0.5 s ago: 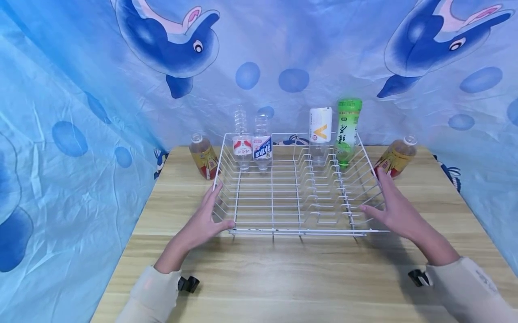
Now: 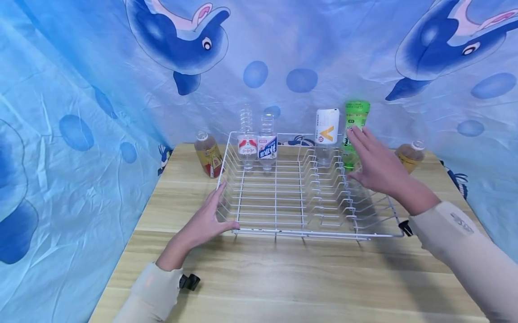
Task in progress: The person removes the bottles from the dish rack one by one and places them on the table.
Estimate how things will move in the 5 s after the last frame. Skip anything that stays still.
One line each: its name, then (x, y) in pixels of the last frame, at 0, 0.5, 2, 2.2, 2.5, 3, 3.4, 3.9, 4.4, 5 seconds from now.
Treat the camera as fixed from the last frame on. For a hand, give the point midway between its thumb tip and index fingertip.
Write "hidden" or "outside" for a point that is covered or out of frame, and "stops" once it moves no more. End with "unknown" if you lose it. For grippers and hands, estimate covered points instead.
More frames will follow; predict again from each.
right hand: (345, 154) (328, 134) (323, 137) (323, 137) (325, 139) (326, 135) (326, 129) (328, 127) (325, 130) (322, 141)

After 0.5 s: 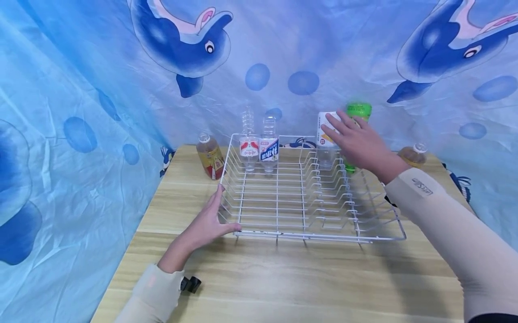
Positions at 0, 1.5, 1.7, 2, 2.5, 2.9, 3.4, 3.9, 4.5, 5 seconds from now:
clear bottle with white and orange label: (327, 139) (326, 141) (326, 142) (328, 140) (328, 138) (328, 132) (332, 131) (331, 134) (320, 145) (315, 146)
left hand: (225, 204) (225, 206) (225, 207) (225, 207) (225, 207) (225, 206) (225, 206) (224, 203) (232, 197) (255, 182)
right hand: (329, 137) (325, 139) (324, 140) (326, 141) (327, 137) (328, 132) (330, 129) (327, 132) (323, 144) (314, 150)

